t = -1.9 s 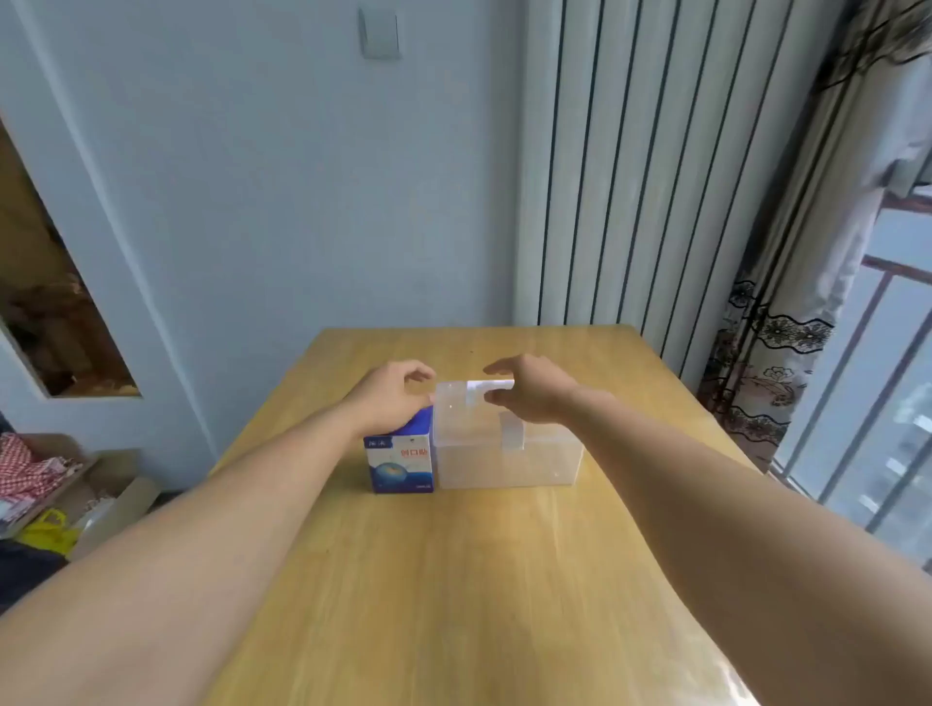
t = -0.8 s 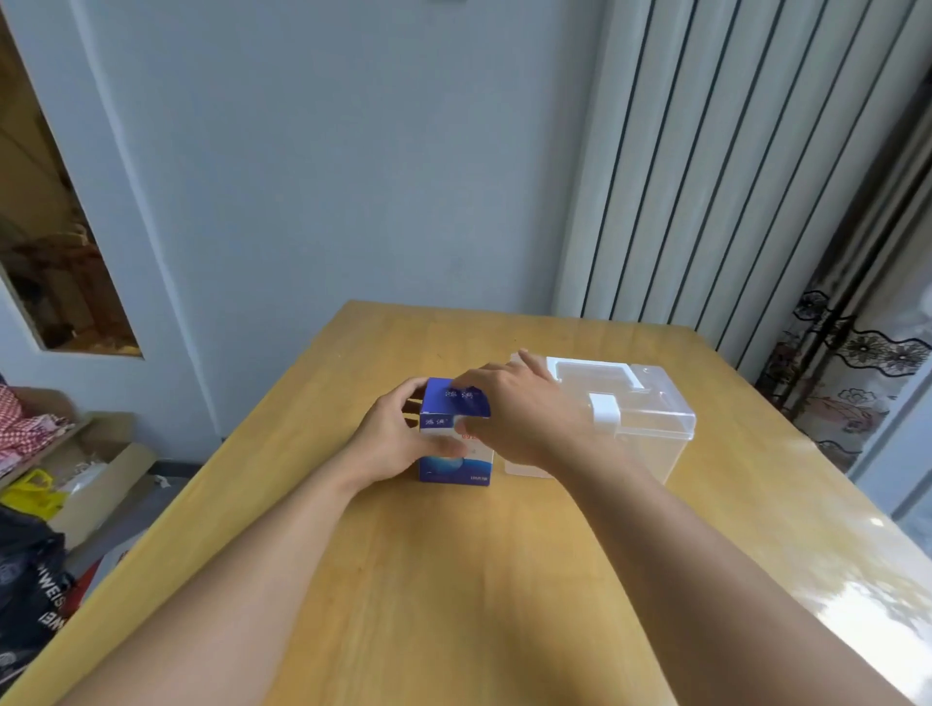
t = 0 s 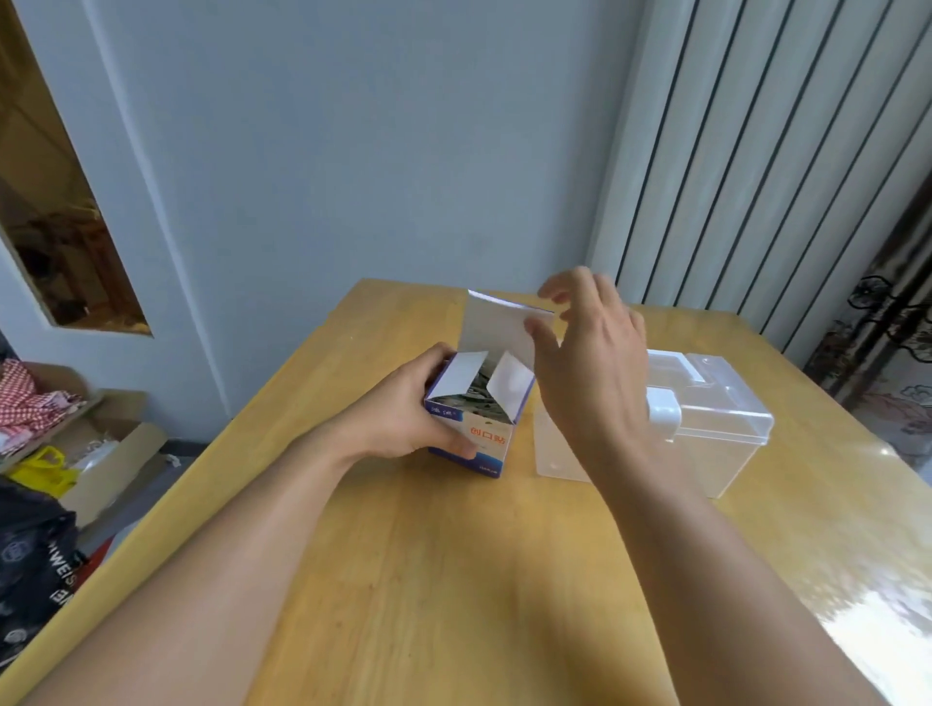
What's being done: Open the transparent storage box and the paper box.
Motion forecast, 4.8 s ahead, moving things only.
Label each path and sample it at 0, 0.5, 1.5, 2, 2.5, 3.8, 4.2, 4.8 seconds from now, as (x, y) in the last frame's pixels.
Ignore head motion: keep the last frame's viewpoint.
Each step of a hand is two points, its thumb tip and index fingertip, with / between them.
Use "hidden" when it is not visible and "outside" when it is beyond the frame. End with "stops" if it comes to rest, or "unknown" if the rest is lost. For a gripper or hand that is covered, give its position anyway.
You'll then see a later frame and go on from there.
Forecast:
blue and white paper box: (478, 413) (457, 417) (450, 408) (456, 402) stops
transparent plastic storage box: (658, 425) (658, 425) (658, 425) (658, 425) (645, 417) (679, 405) (646, 404) (646, 413)
left hand: (465, 457)/(471, 377) (470, 437)/(455, 375) (401, 372)/(398, 339) (371, 273)/(362, 242) (603, 439)/(599, 331) (625, 348)/(587, 320) (574, 276)/(553, 271) (581, 329)/(549, 305)
right hand: (542, 320)/(544, 299) (460, 365)/(461, 328) (499, 399)/(500, 380) (560, 361)/(560, 306) (676, 432)/(665, 412) (674, 322)/(677, 305) (682, 422)/(635, 416) (689, 421)/(633, 419)

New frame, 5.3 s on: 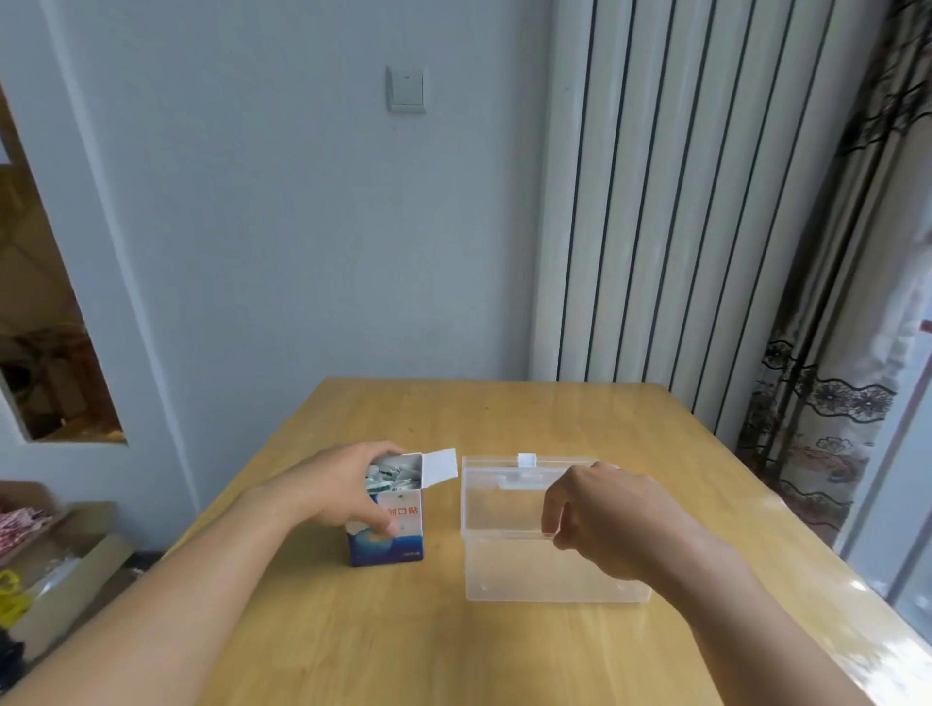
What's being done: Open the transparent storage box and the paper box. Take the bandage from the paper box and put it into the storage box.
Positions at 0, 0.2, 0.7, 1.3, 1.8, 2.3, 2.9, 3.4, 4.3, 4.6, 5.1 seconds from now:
blue and white paper box: (386, 514) (387, 543) (382, 546) (381, 549) (365, 548) (364, 548) (361, 548) (370, 537) stops
bunch of wrapped bandages: hidden hidden hidden hidden (355, 485) (362, 474) (369, 476) (438, 388) (495, 427) (510, 444) (520, 436)
left hand: (398, 537)/(413, 462) (395, 574)/(419, 486) (303, 423)/(371, 453) (333, 418)/(377, 447) (351, 424)/(373, 444) (355, 427)/(372, 443) (359, 438)/(373, 441) (317, 367)/(317, 360) (479, 385)/(520, 404) (476, 390)/(534, 420) (560, 434)/(558, 441)
right hand: (572, 521)/(544, 522) (550, 537)/(537, 531) (389, 487)/(375, 472) (388, 498)/(369, 509) (372, 467)/(365, 469) (379, 460)/(367, 455) (378, 471)/(375, 460) (454, 386)/(458, 359) (513, 428)/(530, 441) (542, 415)/(541, 418) (533, 394)/(530, 360)

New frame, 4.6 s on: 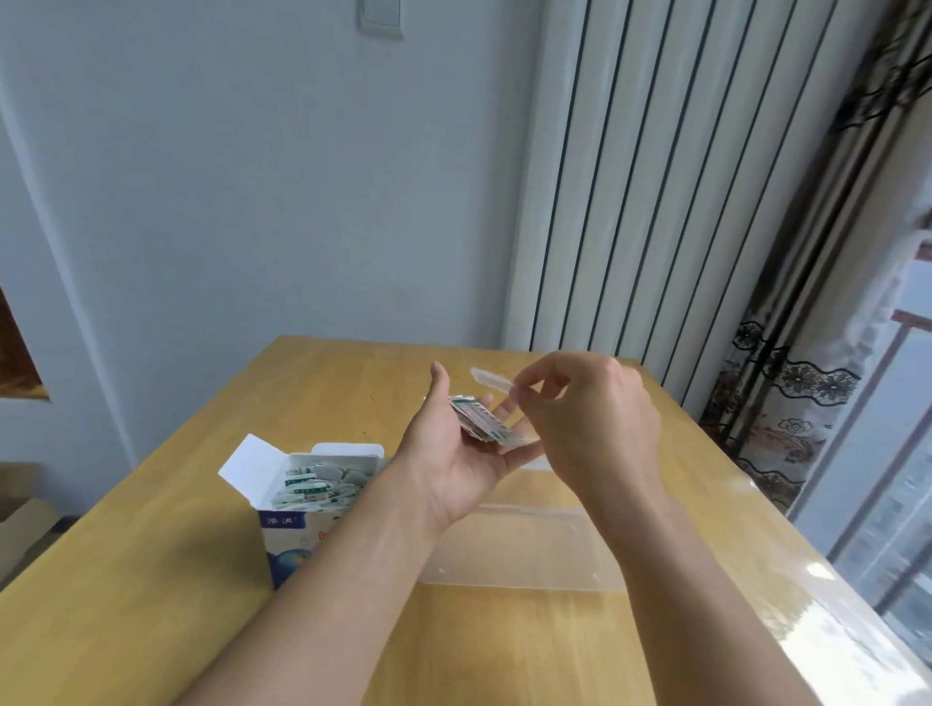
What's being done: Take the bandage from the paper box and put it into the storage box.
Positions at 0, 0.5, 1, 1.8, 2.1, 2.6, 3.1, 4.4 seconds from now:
bunch of wrapped bandages: (484, 419) (496, 410) (508, 405) (513, 400) (507, 393) (507, 421) (461, 527) (435, 552)
left hand: (447, 355)/(511, 391) (541, 409)/(538, 417) (505, 438)/(538, 426) (533, 415)/(527, 431) (523, 407)/(517, 429) (461, 409)/(464, 346) (446, 552)/(440, 432) (399, 516)/(415, 397)
right hand: (522, 387)/(520, 390) (514, 362)/(511, 323) (500, 393)/(480, 368) (533, 374)/(511, 357) (511, 386)/(508, 384) (521, 409)/(515, 410) (467, 510)/(468, 515) (467, 477)/(482, 476)

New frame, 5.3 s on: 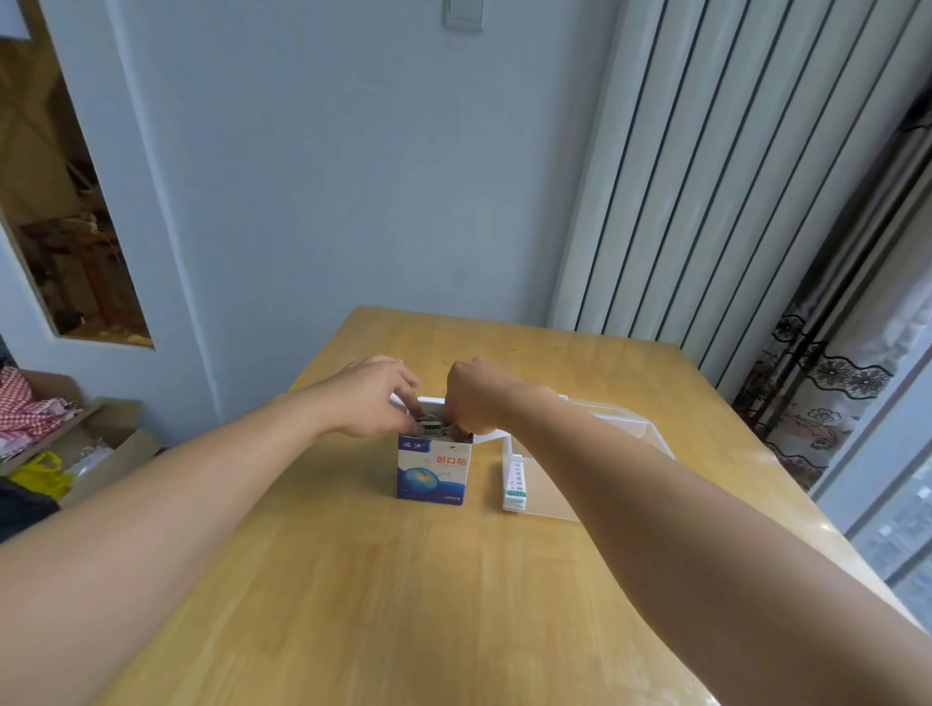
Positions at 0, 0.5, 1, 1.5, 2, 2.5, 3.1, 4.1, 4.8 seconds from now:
bunch of wrapped bandages: hidden (453, 419) (452, 415) (446, 416) (489, 362) (585, 367) (597, 372) (605, 390) (597, 404)
left hand: (423, 424)/(426, 419) (432, 426)/(424, 418) (420, 423)/(432, 430) (420, 426)/(426, 430) (500, 412)/(499, 379) (609, 404)/(603, 385) (572, 361)/(563, 330) (616, 412)/(628, 416) (618, 415)/(626, 421)
right hand: (449, 415)/(453, 404) (462, 393)/(454, 393) (467, 409)/(456, 398) (457, 417)/(453, 401) (488, 377)/(489, 346) (594, 357)/(603, 352) (600, 372)/(598, 366) (602, 386)/(607, 353) (605, 365)/(580, 347)

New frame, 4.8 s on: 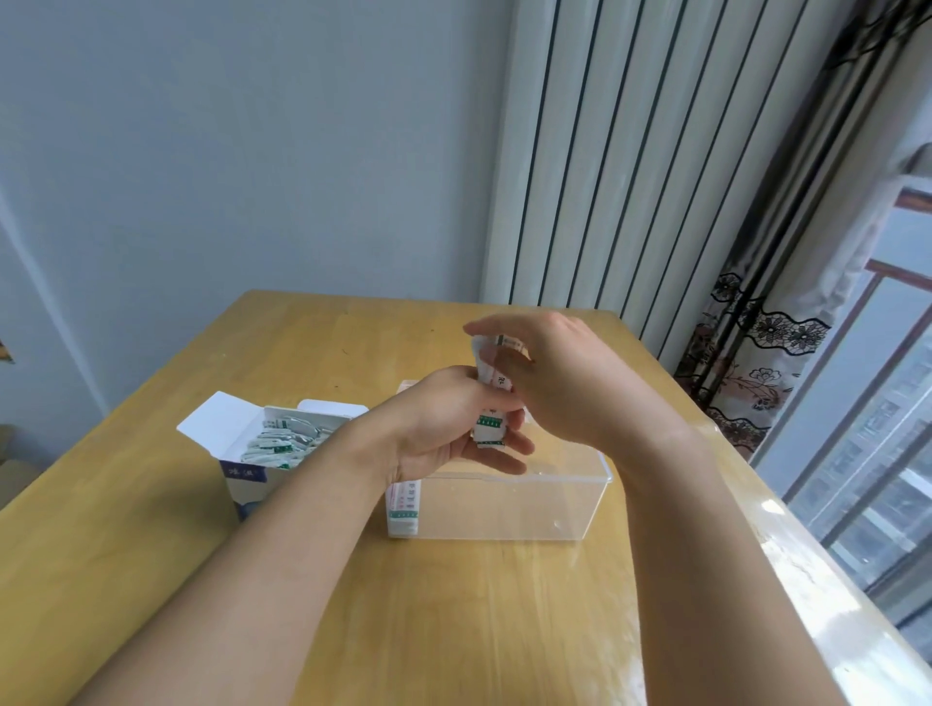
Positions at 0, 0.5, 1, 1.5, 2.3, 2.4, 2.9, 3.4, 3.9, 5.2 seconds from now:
blue and white paper box: (272, 467) (272, 467) (272, 467) (272, 467) (272, 467) (272, 467) (272, 467) (272, 467) (272, 467) (275, 495)
bunch of wrapped bandages: (492, 390) (483, 381) (491, 383) (490, 394) (489, 345) (498, 324) (426, 454) (403, 489) (398, 502) (398, 502)
left hand: (522, 403)/(532, 409) (498, 393)/(522, 397) (502, 391)/(524, 383) (502, 397)/(523, 393) (480, 370)/(510, 374) (473, 369)/(498, 347) (402, 363)/(412, 331) (375, 349)/(398, 315) (368, 354)/(404, 319) (243, 399)/(277, 409)
right hand: (498, 338)/(467, 317) (491, 337)/(472, 307) (477, 336)/(473, 328) (490, 334)/(481, 345) (494, 329)/(490, 331) (508, 314)/(504, 316) (446, 451)/(444, 453) (438, 468)/(440, 485) (423, 470)/(432, 478) (290, 435)/(300, 414)

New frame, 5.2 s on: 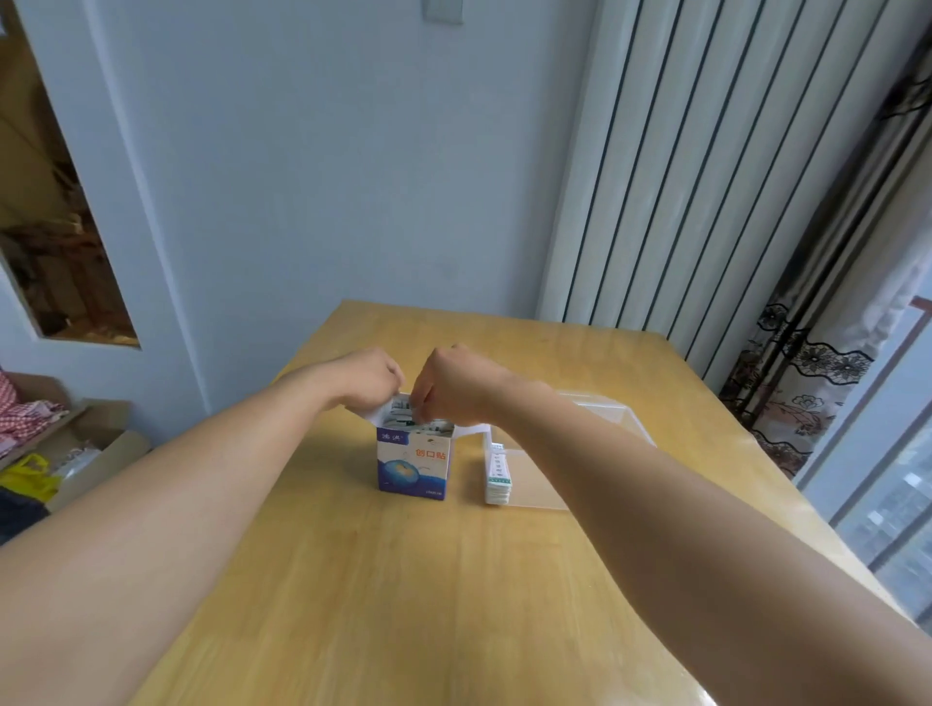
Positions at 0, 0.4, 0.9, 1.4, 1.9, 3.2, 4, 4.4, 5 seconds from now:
bunch of wrapped bandages: hidden hidden (411, 402) (403, 411) (456, 340) (557, 382) (554, 380) (536, 368) (565, 377)
left hand: (385, 383)/(406, 392) (361, 390)/(396, 387) (384, 407)/(394, 391) (389, 405)/(390, 395) (476, 364)/(478, 339) (544, 331)/(584, 374) (554, 341)/(571, 391) (559, 354)/(562, 366) (594, 345)/(603, 380)
right hand: (418, 411)/(421, 397) (408, 411)/(409, 398) (419, 395)/(414, 390) (410, 412)/(401, 400) (466, 321)/(469, 321) (574, 351)/(577, 344) (611, 319)/(617, 322) (567, 364)/(561, 361) (583, 355)/(579, 334)

